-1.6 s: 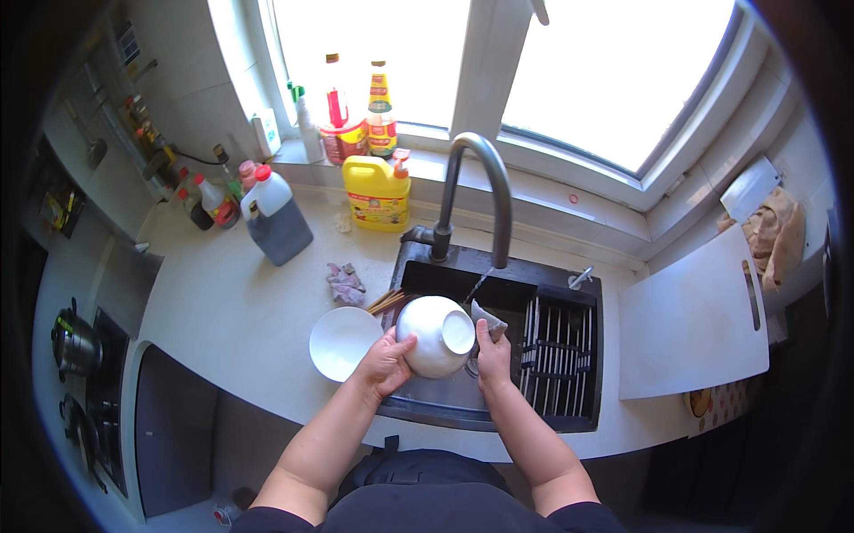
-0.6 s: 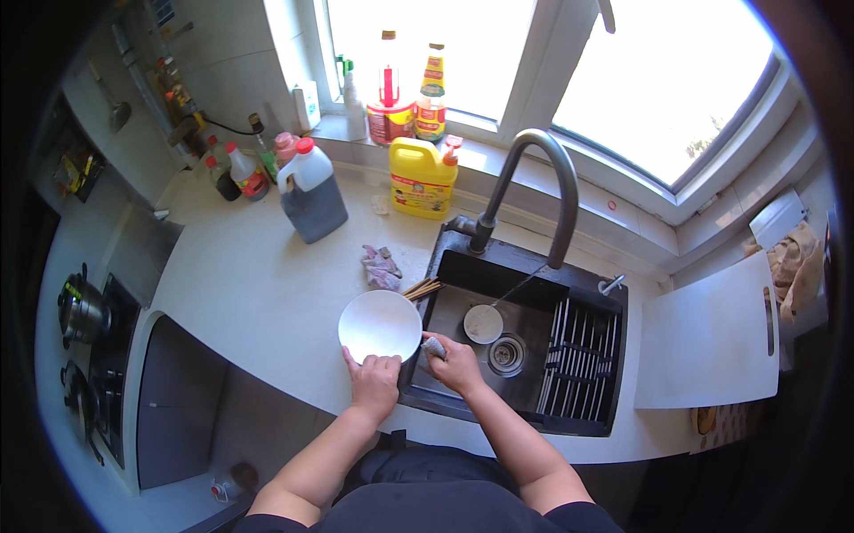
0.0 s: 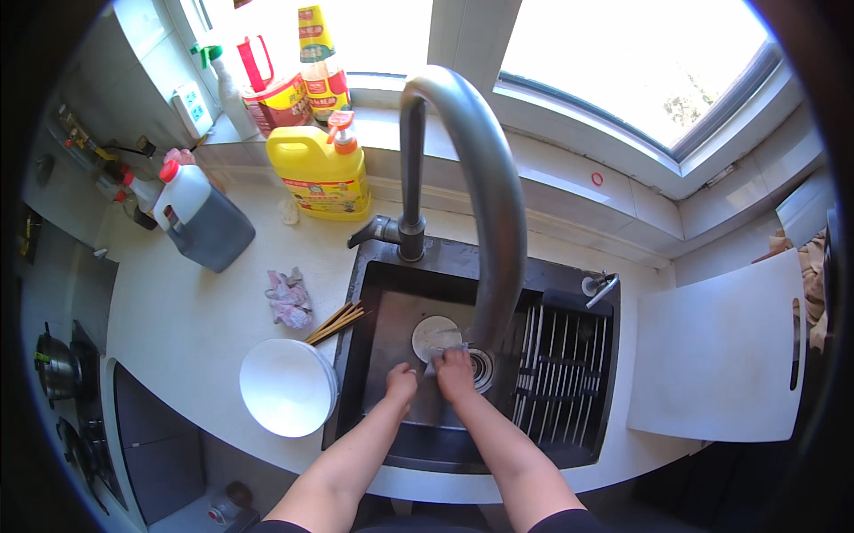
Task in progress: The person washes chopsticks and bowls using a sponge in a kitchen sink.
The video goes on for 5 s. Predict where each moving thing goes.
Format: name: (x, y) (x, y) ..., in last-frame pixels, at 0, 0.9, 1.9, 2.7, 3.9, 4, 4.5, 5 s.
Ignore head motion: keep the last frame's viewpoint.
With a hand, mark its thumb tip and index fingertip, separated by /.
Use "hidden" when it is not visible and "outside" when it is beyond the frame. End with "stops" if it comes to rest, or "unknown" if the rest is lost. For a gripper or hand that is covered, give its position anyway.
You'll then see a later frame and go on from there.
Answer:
small white bowl with leaf pattern: (436, 338) (421, 365) (428, 335) (424, 338) (433, 341) (430, 344) (444, 341) (437, 329)
grey dishwashing sponge cloth: (440, 358) (427, 381) (421, 370) (435, 356) (429, 373) (453, 360) (483, 349) (454, 342)
left hand: (411, 371)/(407, 363) (412, 367)/(404, 356) (416, 335)/(411, 321) (413, 345)/(410, 324) (413, 351)/(411, 324) (412, 350)/(419, 323) (428, 304)/(457, 319) (434, 331)/(436, 326)
right hand: (442, 367)/(440, 358) (428, 404)/(417, 386) (427, 384)/(421, 356) (427, 377)/(419, 357) (428, 383)/(420, 372) (448, 376)/(440, 367) (462, 355)/(457, 347) (452, 339)/(458, 322)

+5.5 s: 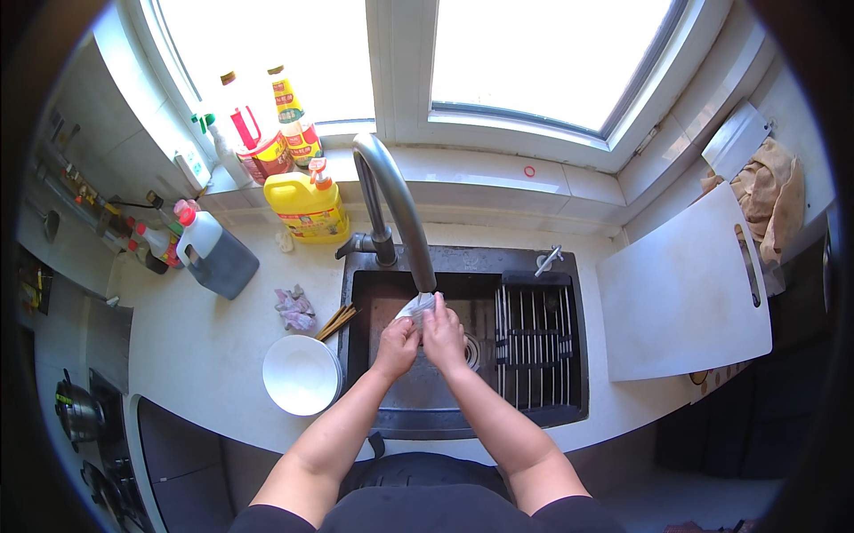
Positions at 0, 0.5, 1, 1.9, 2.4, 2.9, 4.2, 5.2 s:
grey dishwashing sponge cloth: (426, 310) (444, 309) (432, 308) (427, 306) (451, 306) (416, 304) (443, 338) (425, 305)
left hand: (420, 330)/(421, 322) (388, 315)/(402, 303) (408, 313)/(419, 308) (422, 319)/(426, 322) (393, 298)/(408, 291) (408, 306)/(422, 308) (429, 323)/(416, 308) (385, 311)/(409, 308)
right hand: (431, 311)/(440, 297) (448, 298)/(420, 301) (428, 306)/(443, 298) (429, 312)/(435, 299) (457, 298)/(435, 292) (418, 299)/(418, 291) (447, 306)/(435, 306) (434, 305)/(430, 295)

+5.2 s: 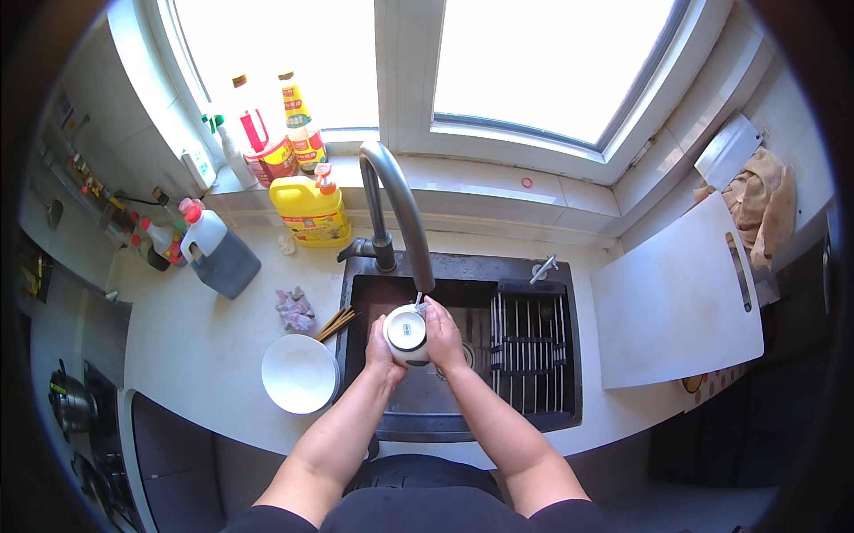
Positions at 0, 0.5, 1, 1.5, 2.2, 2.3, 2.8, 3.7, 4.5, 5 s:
small white bowl with leaf pattern: (408, 333) (416, 344) (406, 332) (412, 318) (424, 334) (422, 329) (416, 315) (406, 336) (410, 316) (402, 315)
grey dishwashing sponge cloth: (422, 309) (438, 318) (426, 333) (437, 312) (448, 317) (451, 323) (434, 332) (432, 349) (445, 328) (439, 351)
left hand: (383, 315)/(406, 313) (395, 318)/(418, 319) (377, 315)/(394, 326) (405, 321)/(406, 323) (404, 324)/(417, 323) (392, 311)/(414, 313) (387, 308)/(398, 306) (389, 330)/(401, 331) (380, 313)/(394, 306) (398, 318)/(400, 315)
right hand: (431, 310)/(427, 300) (443, 309)/(424, 317) (416, 345)/(418, 332) (446, 312)/(441, 311) (451, 306)/(429, 311) (453, 308)/(429, 311) (432, 307)/(423, 303) (430, 367)/(420, 356) (464, 300)/(431, 308) (451, 312)/(441, 328)

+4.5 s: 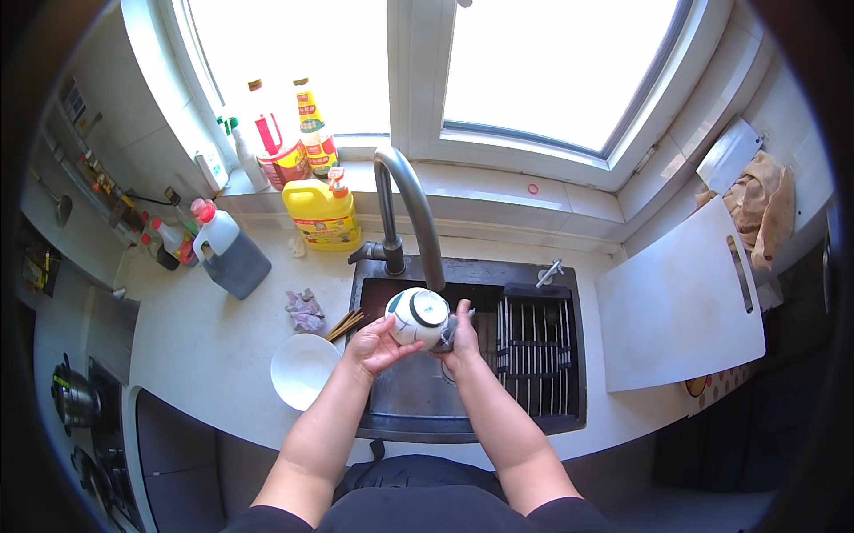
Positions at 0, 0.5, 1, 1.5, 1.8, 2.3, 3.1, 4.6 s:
small white bowl with leaf pattern: (418, 318) (410, 317) (431, 315) (423, 316) (422, 324) (415, 325) (418, 345) (311, 370)
grey dishwashing sponge cloth: (452, 330) (446, 352) (480, 341) (531, 362) stops
left hand: (389, 314)/(403, 308) (406, 320)/(408, 317) (420, 326)/(422, 318) (420, 345)/(419, 331) (407, 336)/(399, 320) (398, 300)/(384, 296) (392, 330)/(400, 328) (334, 411)/(333, 394)
right hand: (471, 303)/(439, 311) (458, 315)/(448, 331) (481, 322)/(489, 320) (446, 314)/(438, 317) (445, 326)/(444, 315) (423, 343)/(422, 339) (448, 324)/(422, 330) (373, 368)/(381, 361)

